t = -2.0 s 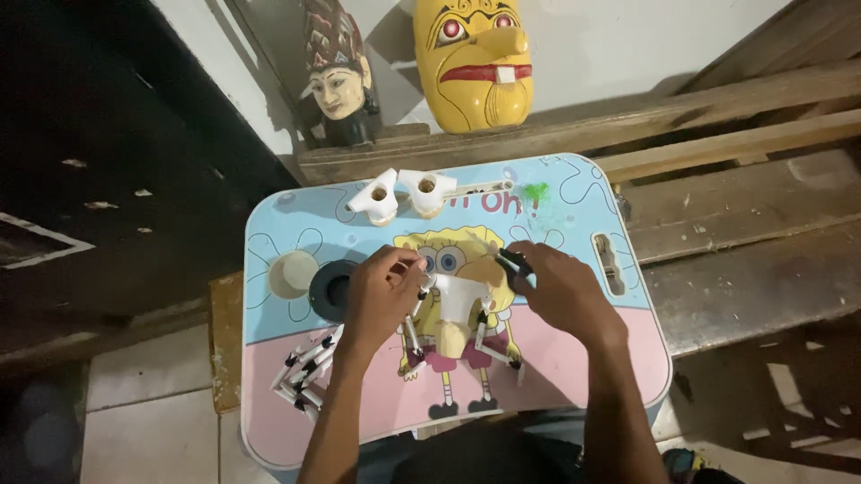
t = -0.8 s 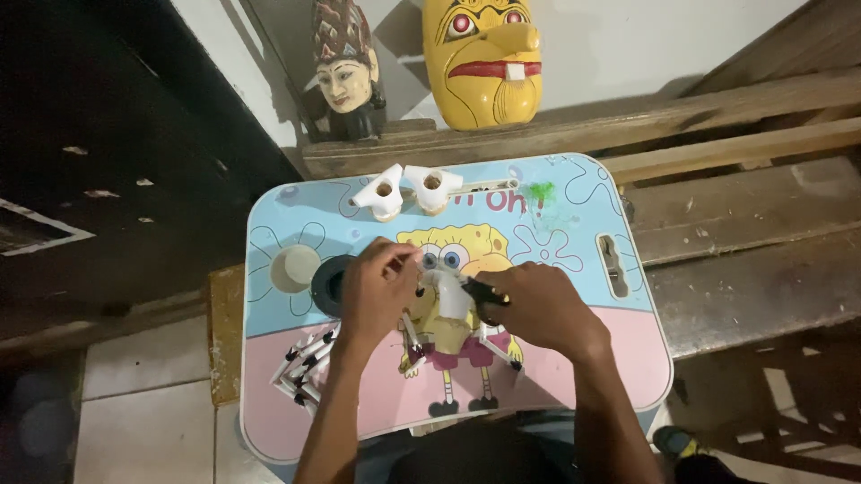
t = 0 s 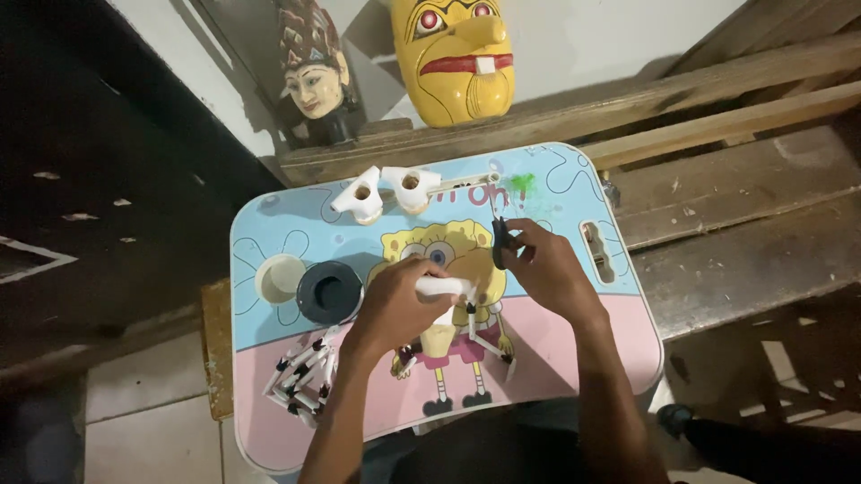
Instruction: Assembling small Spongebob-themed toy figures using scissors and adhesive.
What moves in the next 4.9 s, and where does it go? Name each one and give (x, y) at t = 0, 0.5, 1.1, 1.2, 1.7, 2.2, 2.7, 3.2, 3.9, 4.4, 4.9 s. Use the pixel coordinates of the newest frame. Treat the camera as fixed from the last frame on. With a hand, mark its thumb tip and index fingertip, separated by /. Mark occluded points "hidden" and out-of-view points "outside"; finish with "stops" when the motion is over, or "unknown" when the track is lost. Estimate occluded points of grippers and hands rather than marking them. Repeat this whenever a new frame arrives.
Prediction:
black-handled scissors: (500, 235) (503, 240) (482, 268) (482, 272) (481, 274) (468, 288) stops
white puppet torso with jointed arms: (440, 302) (439, 290) (437, 280) (434, 278) (430, 279) (436, 281) (500, 183) (476, 161) stops
left hand: (453, 302)/(444, 282) (443, 302)/(432, 287) (444, 284)/(426, 270) (442, 283)/(423, 269) (444, 286)/(420, 263) (457, 296)/(431, 256) (427, 289)/(396, 245) (407, 285)/(380, 247) (406, 286)/(387, 252) (409, 277)/(401, 265) (385, 281)/(378, 271)
right hand: (501, 257)/(502, 230) (499, 261)/(507, 230) (492, 281)/(494, 268) (496, 282)/(494, 270) (487, 271)/(468, 252) (445, 299)/(442, 250) (499, 205)/(507, 157) (478, 177)/(480, 137) (472, 183)/(482, 134) (475, 197)/(472, 181) (414, 214)/(410, 184)

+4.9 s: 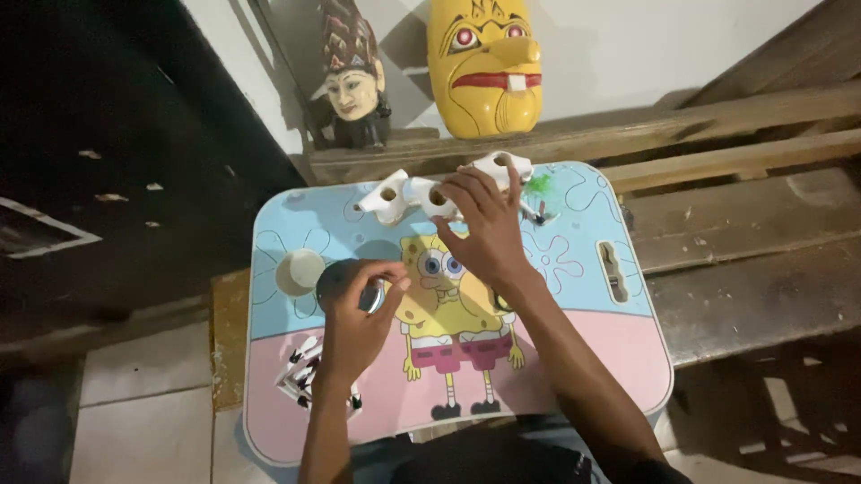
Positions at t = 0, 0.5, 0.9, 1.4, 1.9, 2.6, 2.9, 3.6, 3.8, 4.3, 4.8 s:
white armless puppet torso: (435, 200) (435, 237) (429, 226) stops
white puppet arm with black joint: hidden hidden hidden hidden (346, 334) (436, 319) (440, 316) (440, 314) (440, 314) (429, 329) (429, 329)
white puppet arm with black joint: hidden hidden hidden hidden hidden hidden (332, 351) (342, 336) (361, 334) (403, 334) (398, 327)
left hand: (408, 279)/(402, 268) (381, 281)/(377, 272) (372, 281)/(366, 272) (341, 331)/(341, 334) (339, 345)/(342, 336) (338, 339)/(342, 337) (321, 365)/(323, 353) (337, 342)/(342, 332) (358, 334)/(364, 325) (403, 320)/(413, 317) (324, 361)/(335, 349)
right hand: (436, 218)/(437, 188) (443, 256)/(438, 222) (435, 243)/(429, 207) (429, 243)/(432, 216) (463, 241)/(462, 233) (445, 303)/(442, 308) (452, 284)/(455, 286) (461, 284)/(448, 273) (460, 285)/(446, 276) (418, 317)/(404, 305) (414, 311)/(400, 309)

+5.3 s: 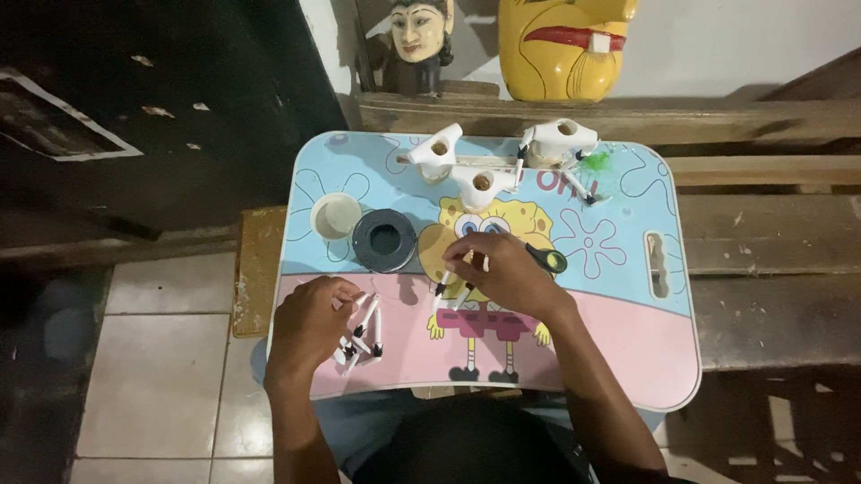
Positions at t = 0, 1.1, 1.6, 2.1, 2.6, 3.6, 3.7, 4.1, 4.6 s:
white puppet arm with black joint: (464, 292) (464, 292) (464, 292) (464, 292) (464, 292) (479, 281) (479, 275) (456, 292) (456, 292)
white puppet arm with black joint: (441, 288) (418, 281) (416, 315) (477, 310) (491, 307) (487, 319) stops
white puppet arm with black joint: (358, 301) (365, 296) (405, 287) hidden hidden (369, 306) stops
left hand: (349, 305)/(357, 294) (359, 287)/(368, 269) (420, 294)/(428, 283) (462, 289)/(459, 281) (414, 294)/(406, 301) (486, 274)/(474, 245) (472, 270)/(462, 244) (390, 284)/(394, 280) (427, 269)/(432, 263)
right hand: (457, 262)/(446, 256) (456, 274)/(441, 263) (437, 286)/(425, 272) (506, 290)/(490, 278) (505, 271)/(491, 260) (543, 254)/(541, 251) (540, 253)/(538, 251) (521, 253)/(520, 243) (541, 253)/(533, 243)

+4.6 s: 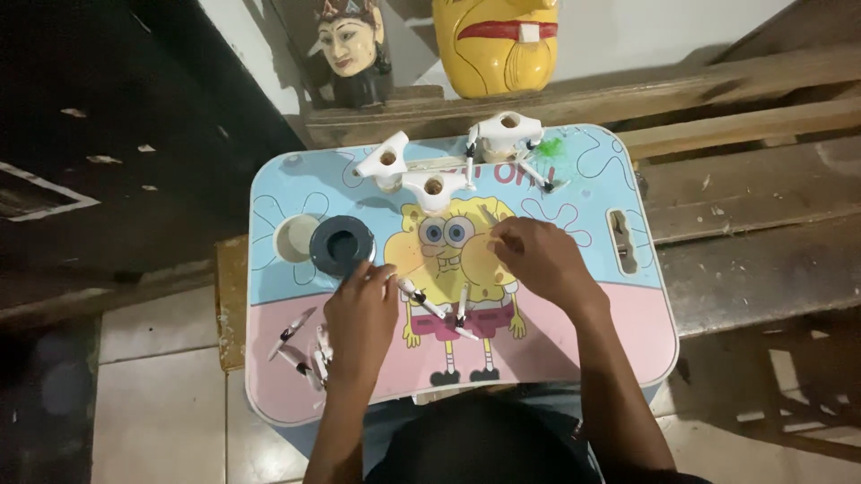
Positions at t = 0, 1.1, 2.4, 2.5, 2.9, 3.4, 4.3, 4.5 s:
black-handled scissors: (492, 221) (492, 221) (492, 221) (492, 221) (493, 248) (491, 241) stops
left hand: (392, 279)/(396, 272) (406, 269)/(408, 260) (366, 260)/(368, 250) (363, 259)/(367, 247) (369, 267)/(371, 251) (411, 290)/(413, 282) (310, 280)/(304, 272) (308, 280)/(305, 277)
right hand: (498, 249)/(492, 238) (558, 243)/(545, 234) (547, 223)/(542, 221) (537, 228)/(525, 226) (508, 250)/(501, 238) (428, 259)/(421, 254) (447, 259)/(443, 259) (448, 260)/(445, 259)

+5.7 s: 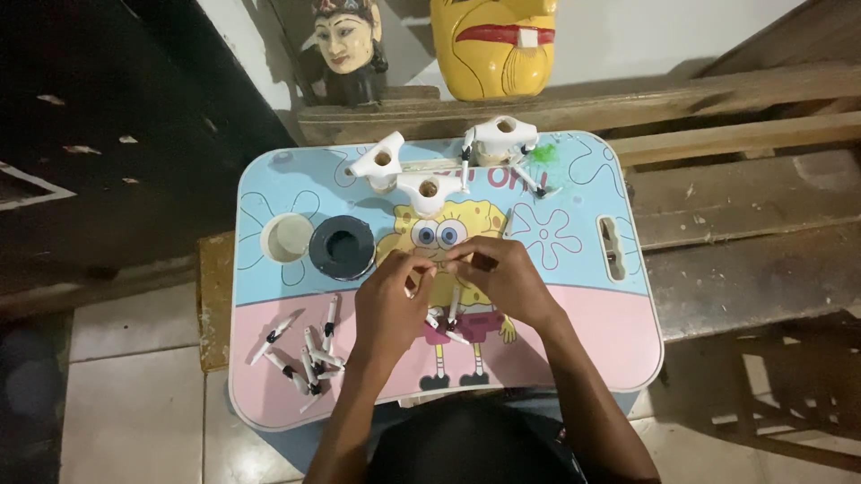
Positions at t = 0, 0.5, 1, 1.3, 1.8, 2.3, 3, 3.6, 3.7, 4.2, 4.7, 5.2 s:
white puppet arm with black joint: (430, 319) (430, 319) (430, 319) (430, 319) (430, 319) (441, 313) (455, 305) (462, 302) stops
left hand: (430, 272)/(430, 269) (409, 287)/(410, 272) (388, 292)/(393, 287) (386, 289)/(392, 292) (410, 287)/(405, 277) (454, 301)/(446, 289) (448, 289)/(444, 276) stops
right hand: (459, 270)/(447, 257) (480, 245)/(479, 230) (481, 258)/(485, 240) (479, 260)/(481, 245) (478, 268)/(477, 257) (482, 263)/(477, 251) (473, 257)/(474, 250) stops

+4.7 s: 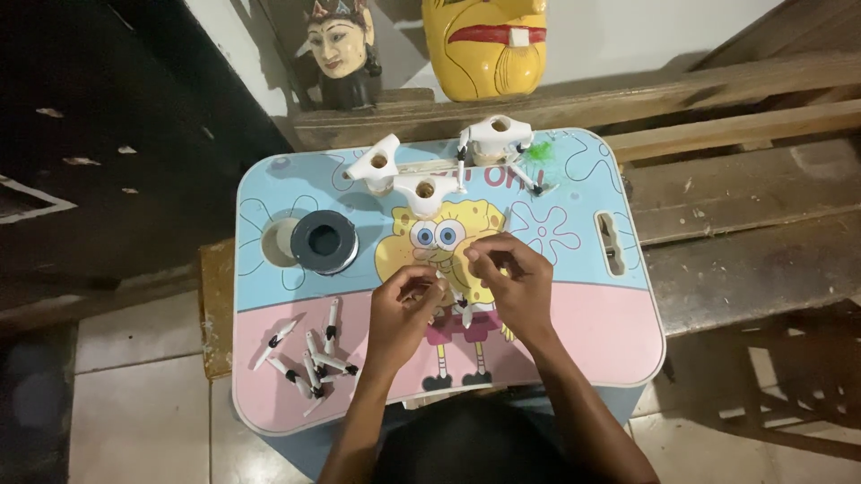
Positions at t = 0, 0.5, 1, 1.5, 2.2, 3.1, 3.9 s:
right hand: (469, 253)/(471, 249) (465, 251)/(469, 246) (469, 253)/(471, 249) (468, 256)/(472, 250) (470, 252)/(473, 247) (465, 254)/(469, 248) (464, 265)/(463, 264)

